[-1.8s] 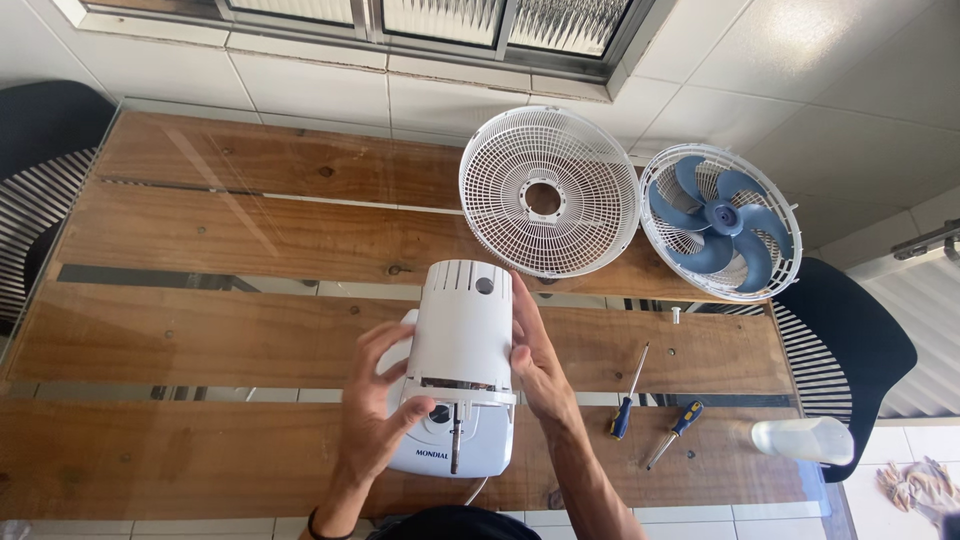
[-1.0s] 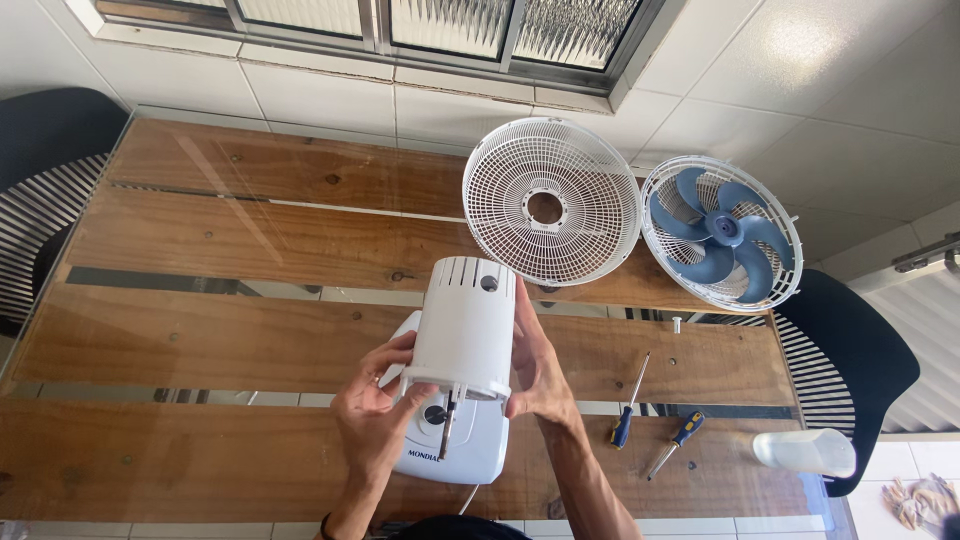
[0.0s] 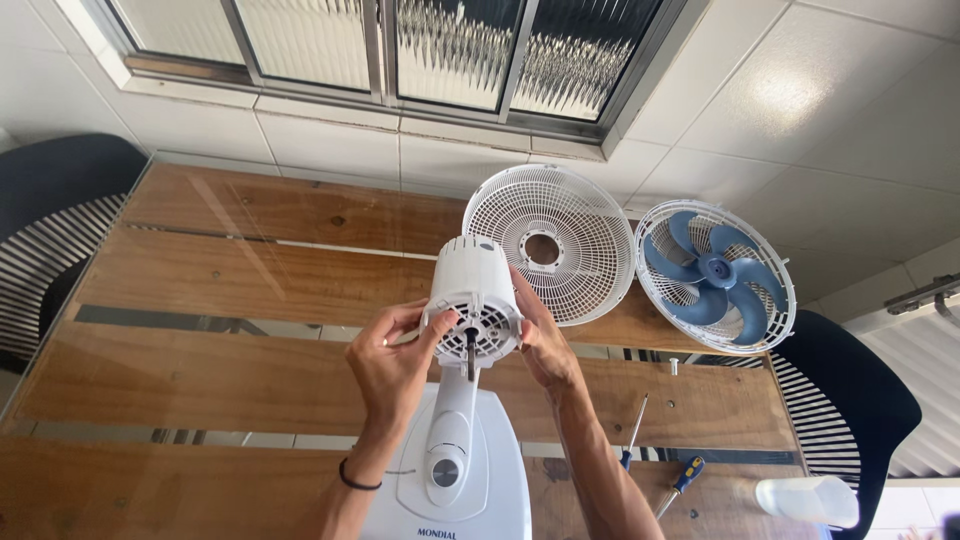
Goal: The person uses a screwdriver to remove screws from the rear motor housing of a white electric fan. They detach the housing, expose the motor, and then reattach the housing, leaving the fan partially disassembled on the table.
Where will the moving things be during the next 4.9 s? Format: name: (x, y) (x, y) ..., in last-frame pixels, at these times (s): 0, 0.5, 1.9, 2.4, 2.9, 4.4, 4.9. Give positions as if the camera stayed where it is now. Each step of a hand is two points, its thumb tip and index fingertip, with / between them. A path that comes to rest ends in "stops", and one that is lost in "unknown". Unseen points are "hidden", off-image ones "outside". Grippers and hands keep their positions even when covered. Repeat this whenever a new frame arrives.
white electric fan body with base: (458, 390) (464, 358) (466, 356) (461, 369) (472, 368) (466, 379) (467, 384)
white rear motor housing: (473, 274) (469, 257) (474, 255) (469, 262) (485, 252) (469, 264) (466, 268)
left hand: (449, 315)/(431, 304) (450, 294)/(426, 294) (454, 272)/(456, 235) (439, 286)/(455, 241) (460, 335)/(450, 312) (454, 359)/(435, 331) (453, 367)/(433, 340)
right hand: (528, 332)/(505, 265) (533, 298)/(503, 263) (509, 308)/(506, 251) (511, 329)/(499, 249) (522, 310)/(521, 250) (525, 326)/(507, 261) (525, 316)/(499, 258)

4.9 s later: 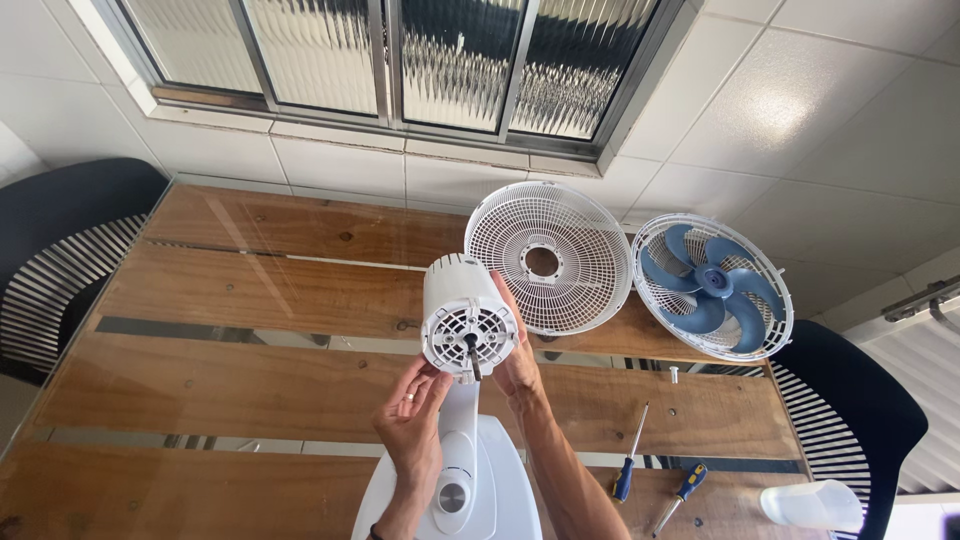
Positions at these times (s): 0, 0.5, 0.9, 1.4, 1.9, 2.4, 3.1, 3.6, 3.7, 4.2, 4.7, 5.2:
right hand: (517, 331)/(495, 278) (512, 339)/(489, 275) (503, 328)/(492, 270) (491, 317)/(500, 274) (506, 357)/(503, 276) (504, 359)/(499, 276) (511, 347)/(498, 274) (511, 345)/(496, 277) (511, 343)/(497, 279) (513, 344)/(496, 276) (517, 341)/(497, 276) (526, 364)/(499, 281)

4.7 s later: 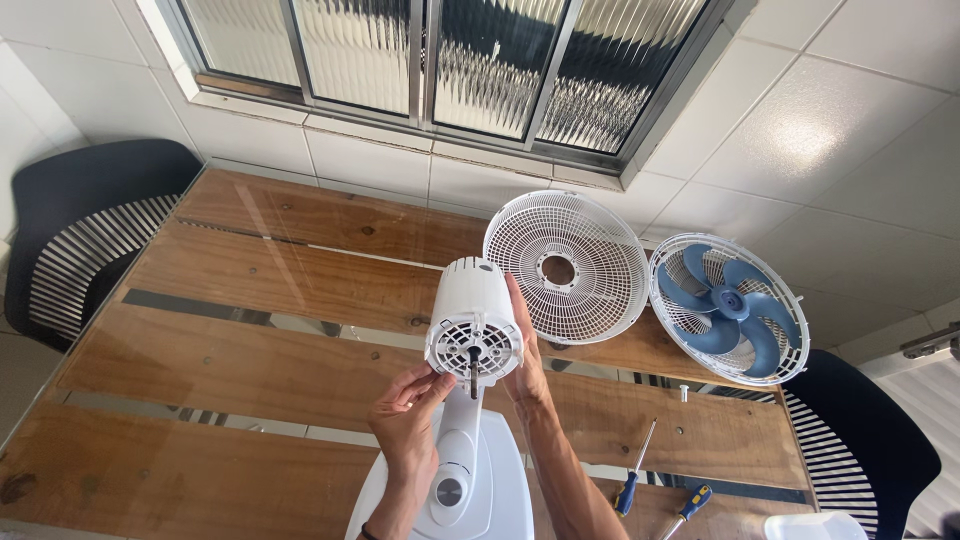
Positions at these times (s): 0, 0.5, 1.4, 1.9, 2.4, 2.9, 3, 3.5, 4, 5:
left hand: (451, 379)/(433, 362) (453, 377)/(439, 360) (455, 379)/(432, 330) (456, 378)/(433, 326) (458, 377)/(438, 312) (455, 374)/(445, 359) (452, 376)/(444, 361) (440, 346)/(441, 305) (438, 328)/(474, 255) (433, 393)/(454, 258)
right hand: (525, 343)/(510, 278) (533, 366)/(512, 283) (519, 370)/(513, 281) (520, 371)/(513, 287) (499, 383)/(516, 280) (499, 374)/(513, 281) (494, 375)/(515, 281) (498, 376)/(517, 284) stops

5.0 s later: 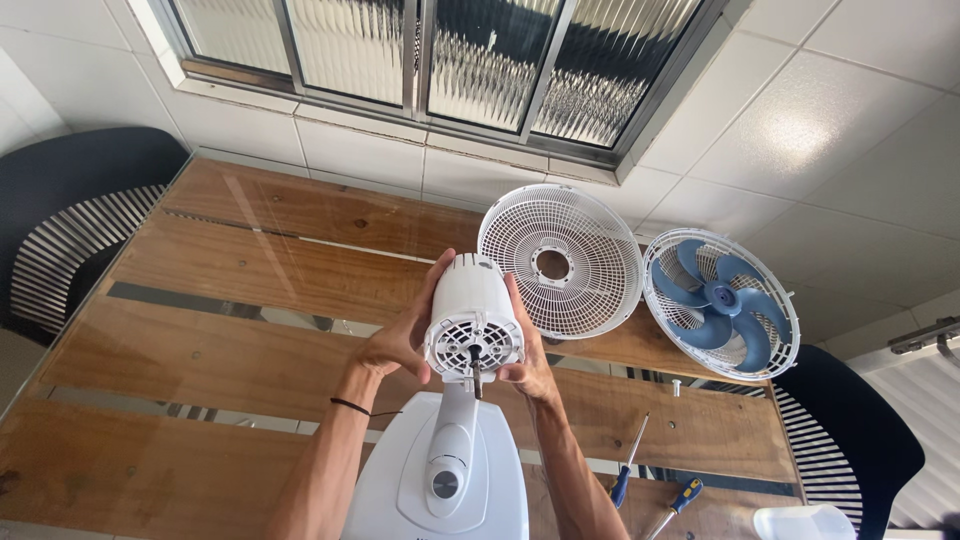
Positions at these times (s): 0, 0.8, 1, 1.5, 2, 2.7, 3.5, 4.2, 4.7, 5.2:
left hand: (428, 390)/(449, 252) (454, 355)/(450, 304) (451, 351)/(445, 302) (453, 353)/(439, 304) (449, 348)/(434, 309) (429, 362)/(432, 357) (446, 364)/(435, 347) (444, 365)/(441, 350) stops
right hand: (499, 376)/(509, 280) (526, 316)/(513, 276) (521, 320)/(513, 276) (523, 369)/(514, 277) (520, 367)/(515, 276) (514, 358)/(511, 274) (513, 359)/(512, 273) (508, 364)/(512, 274) stops

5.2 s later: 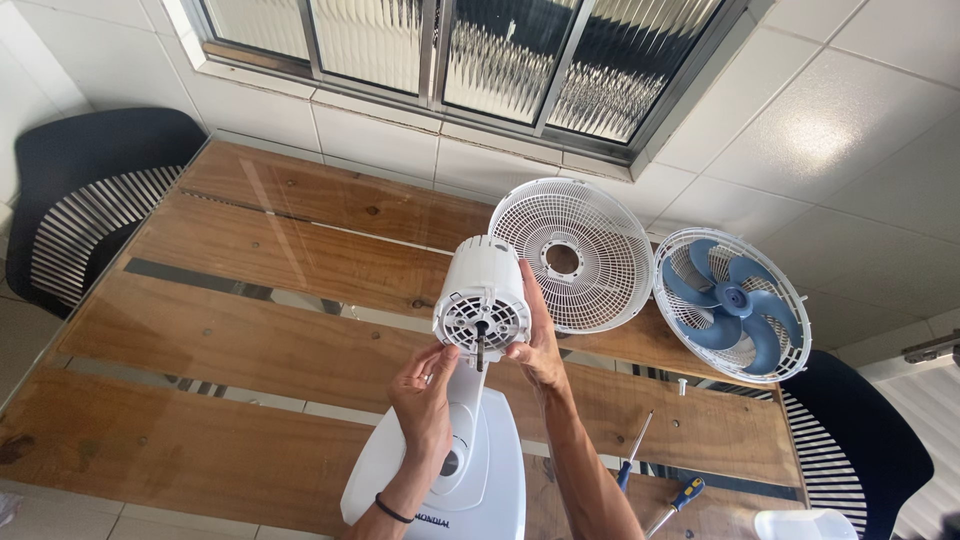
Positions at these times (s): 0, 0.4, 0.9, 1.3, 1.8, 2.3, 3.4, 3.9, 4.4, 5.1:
white electric fan body with base: (468, 378) (465, 376) (466, 380) (462, 378) (448, 395) (454, 390) stops
white rear motor housing: (485, 270) (485, 266) (484, 270) (496, 277) (499, 330) (495, 331) (513, 328) (503, 327) (498, 329) (495, 323)
left hand: (454, 351)/(451, 342) (448, 349)/(449, 337) (453, 353)/(444, 334) (444, 343)/(441, 327) (425, 348)/(429, 329) (451, 412)/(447, 326) (448, 391)/(445, 331) (448, 390)/(447, 332) stops
right hand: (511, 356)/(525, 264) (518, 355)/(526, 261) (517, 359)/(522, 261) (497, 367)/(541, 271) (479, 384)/(560, 342) (514, 382)/(530, 296) (531, 373)/(546, 299) (523, 370)/(537, 301) (516, 374)/(536, 300) (511, 369)/(530, 294)

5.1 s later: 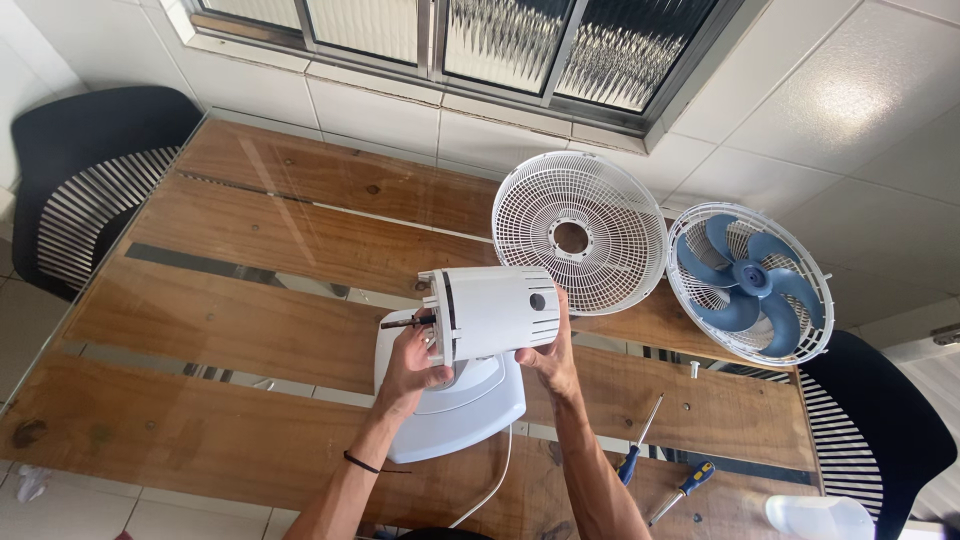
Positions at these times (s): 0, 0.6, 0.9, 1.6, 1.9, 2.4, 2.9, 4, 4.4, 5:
white electric fan body with base: (456, 375) (457, 382) (456, 380) (456, 383) (459, 392) (463, 380) (469, 372) (471, 366) stops
white rear motor housing: (502, 310) (501, 314) (504, 317) (500, 316) (508, 316) (509, 267) (499, 257) (483, 240) stops
left hand: (446, 380)/(447, 315) (462, 383)/(448, 307) (464, 381)/(454, 315) (463, 388)/(458, 322) (488, 393)/(457, 318) (522, 352)/(455, 306) (499, 355)/(472, 311) (443, 277)/(451, 232) (446, 276)/(457, 235) (454, 286)/(452, 234)
right hand: (519, 359)/(539, 279) (520, 363)/(535, 282) (523, 365)/(540, 283) (513, 362)/(535, 290) (479, 401)/(587, 296) (519, 365)/(572, 244) (514, 329)/(535, 232) (509, 300)/(514, 241) (513, 301)/(516, 236) (538, 280)/(522, 222)

